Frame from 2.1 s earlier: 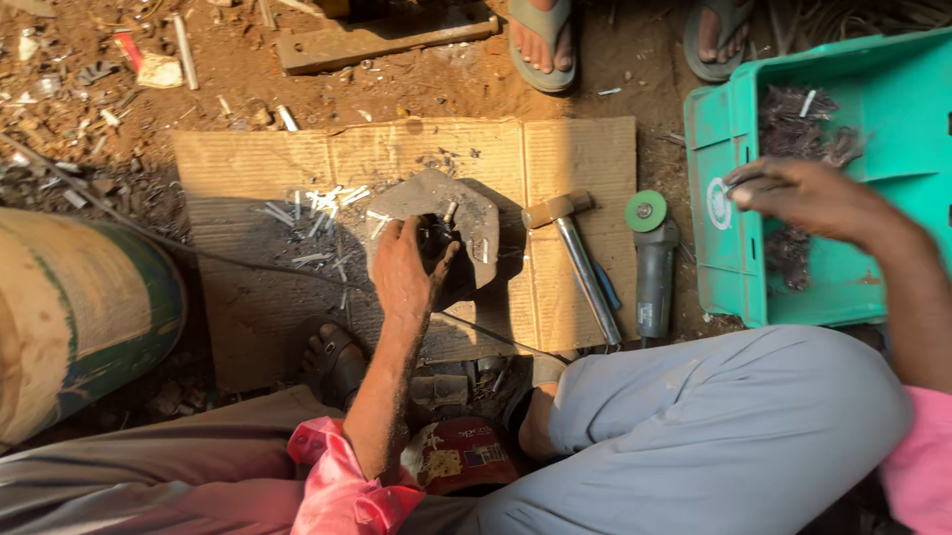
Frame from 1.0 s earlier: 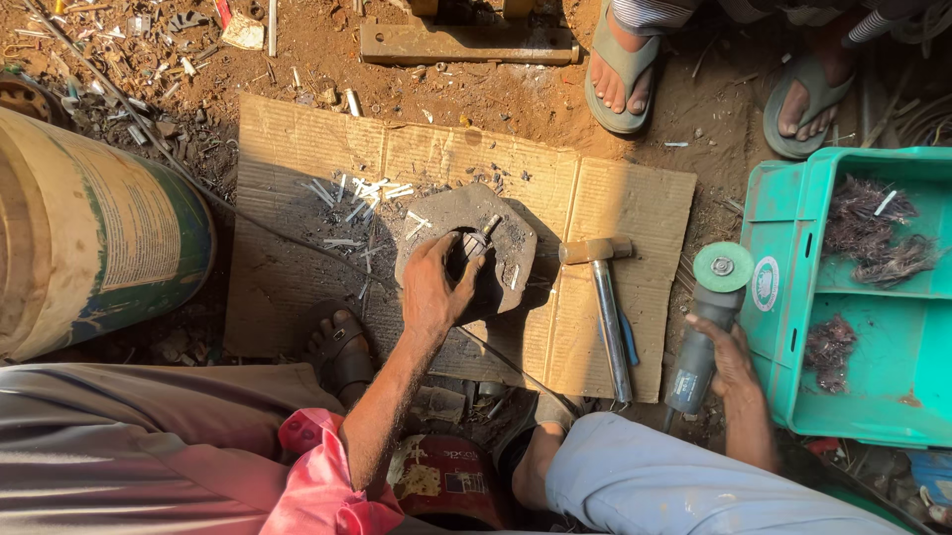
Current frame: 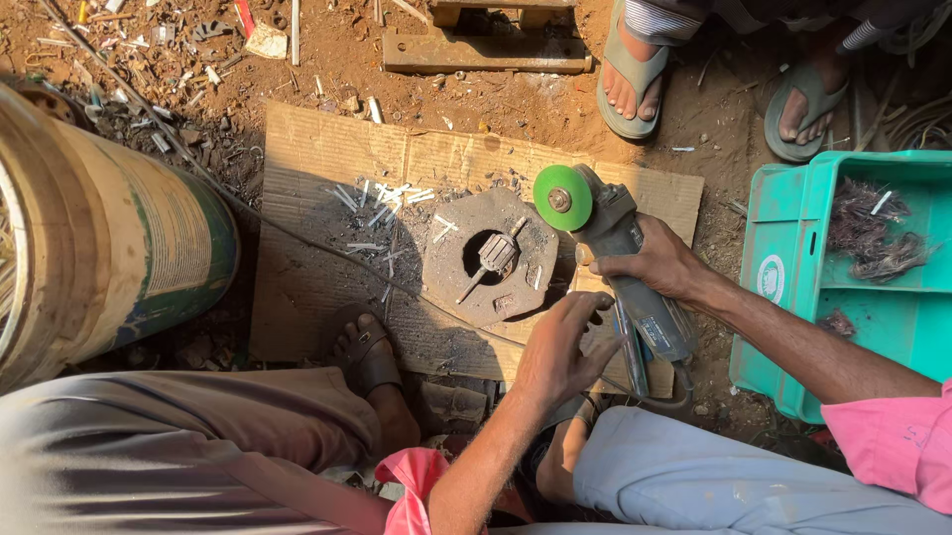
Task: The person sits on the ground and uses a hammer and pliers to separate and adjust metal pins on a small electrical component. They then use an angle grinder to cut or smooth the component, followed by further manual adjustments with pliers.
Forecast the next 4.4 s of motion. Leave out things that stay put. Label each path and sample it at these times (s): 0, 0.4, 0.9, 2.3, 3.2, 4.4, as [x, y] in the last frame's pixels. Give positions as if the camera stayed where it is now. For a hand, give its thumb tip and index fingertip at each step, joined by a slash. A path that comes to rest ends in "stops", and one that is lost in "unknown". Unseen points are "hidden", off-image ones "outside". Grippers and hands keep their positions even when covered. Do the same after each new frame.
angle grinder with green disc: [622, 260] [622, 255] [628, 241] [604, 264] [598, 267] [584, 259]
left hand: [622, 344]/[607, 300] [633, 351]/[622, 294] [647, 356]/[622, 288] [647, 367]/[652, 333] [522, 284]/[494, 265] [503, 277]/[481, 258]
right hand: [597, 269]/[602, 243] [594, 257]/[603, 241] [602, 235]/[611, 223] [581, 272]/[594, 248] [581, 288]/[599, 237] [577, 287]/[589, 242]

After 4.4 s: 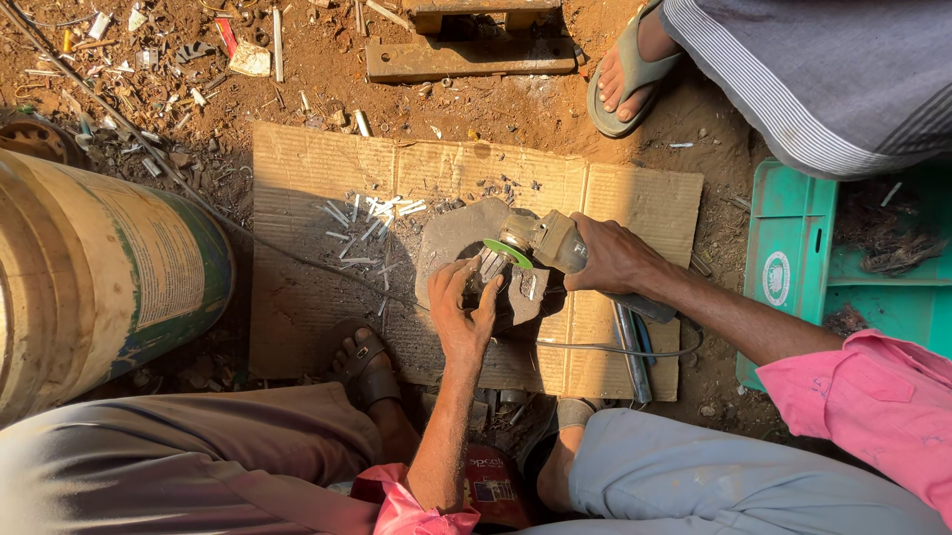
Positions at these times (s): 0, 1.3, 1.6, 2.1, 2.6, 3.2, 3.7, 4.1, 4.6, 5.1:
angle grinder with green disc: [580, 259] [578, 264] [577, 264] [570, 259] [570, 260] [575, 263] [577, 264] [600, 273] [588, 259] [585, 260]
right hand: [574, 287]/[585, 241] [571, 290]/[582, 232] [570, 290]/[583, 230] [563, 289]/[580, 245] [563, 290]/[578, 240] [566, 292]/[580, 244] [567, 292]/[583, 247] [590, 299]/[596, 246] [581, 287]/[586, 242] [580, 291]/[585, 242]

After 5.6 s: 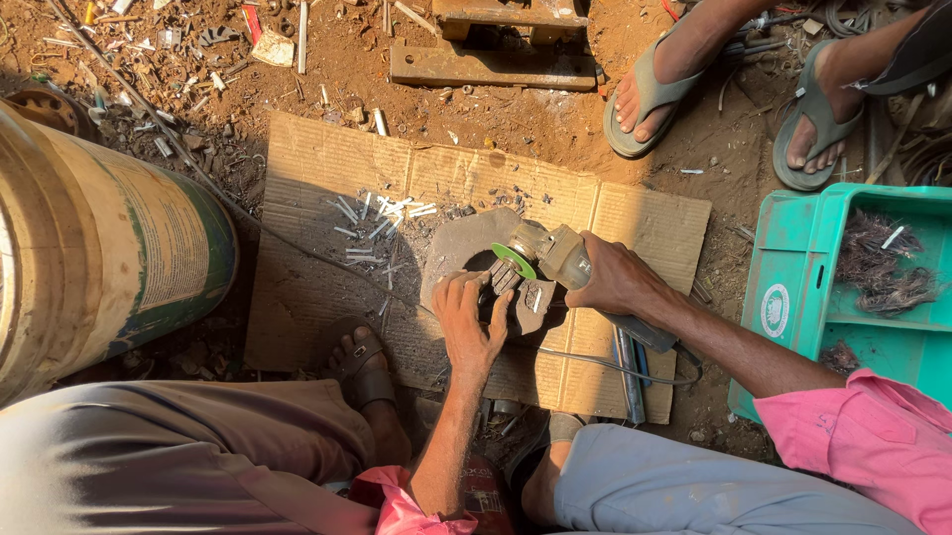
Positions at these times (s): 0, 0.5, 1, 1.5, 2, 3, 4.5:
angle grinder with green disc: [585, 275] [584, 276] [582, 278] [582, 275] [602, 286] [592, 274] [585, 276]
right hand: [576, 305]/[590, 237] [575, 304]/[590, 245] [572, 304]/[587, 257] [571, 305]/[589, 240] [593, 311]/[604, 266] [583, 307]/[597, 254] [578, 310]/[593, 242]

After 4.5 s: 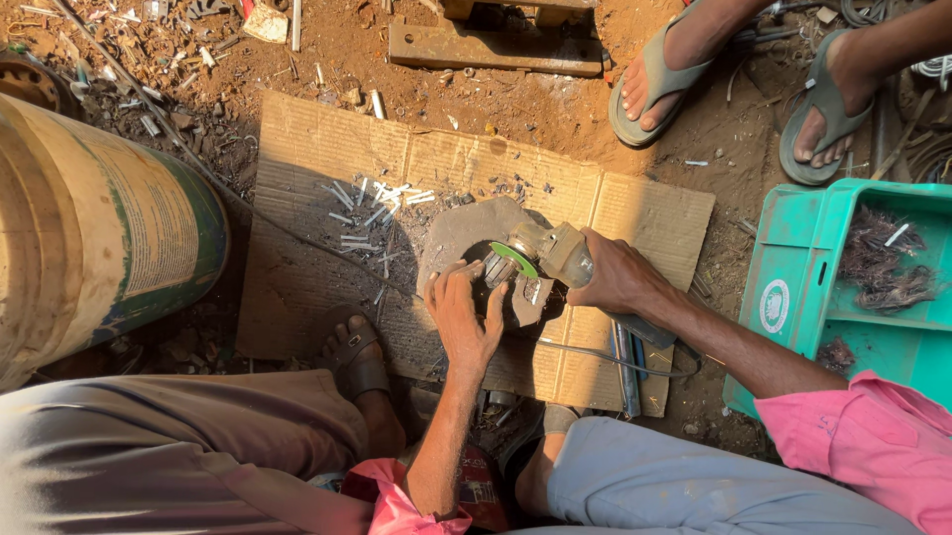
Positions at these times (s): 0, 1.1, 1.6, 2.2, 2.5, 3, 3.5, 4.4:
angle grinder with green disc: [583, 272] [589, 276] [574, 264] [586, 277] [605, 272] [597, 271] [588, 270] [583, 269]
right hand: [575, 306]/[592, 238] [577, 305]/[592, 251] [566, 294]/[581, 250] [577, 305]/[591, 259] [591, 297]/[603, 245] [587, 300]/[595, 245] [581, 301]/[593, 232] [578, 300]/[590, 236]

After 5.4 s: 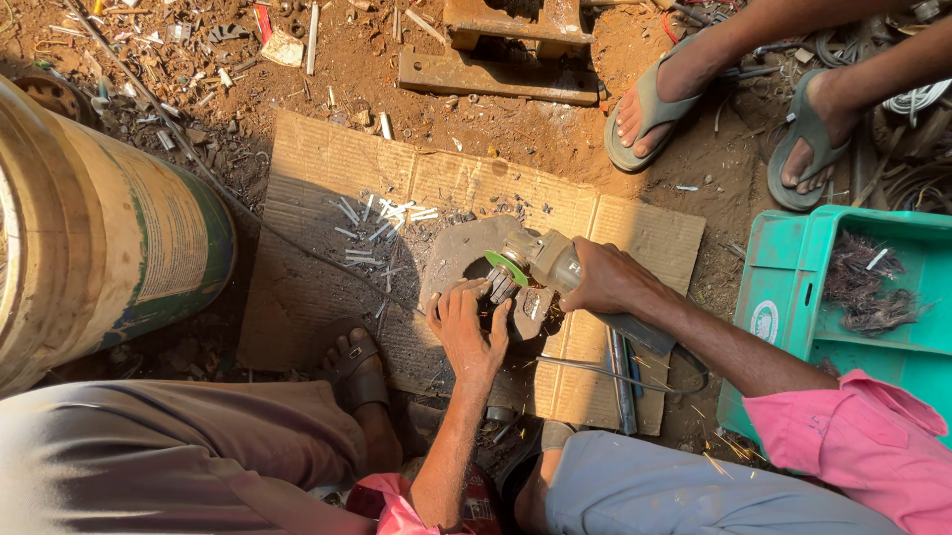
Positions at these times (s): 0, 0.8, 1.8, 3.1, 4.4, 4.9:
angle grinder with green disc: [577, 279] [701, 309] [697, 356] [686, 329] stops
left hand: [506, 299]/[487, 287] [672, 422]/[695, 399] [480, 306]/[466, 260] [501, 295]/[469, 273] unknown
right hand: [571, 306]/[585, 268] [683, 309]/[665, 306] [678, 354]/[690, 337] [769, 324]/[758, 284] [595, 371]/[595, 346] unknown

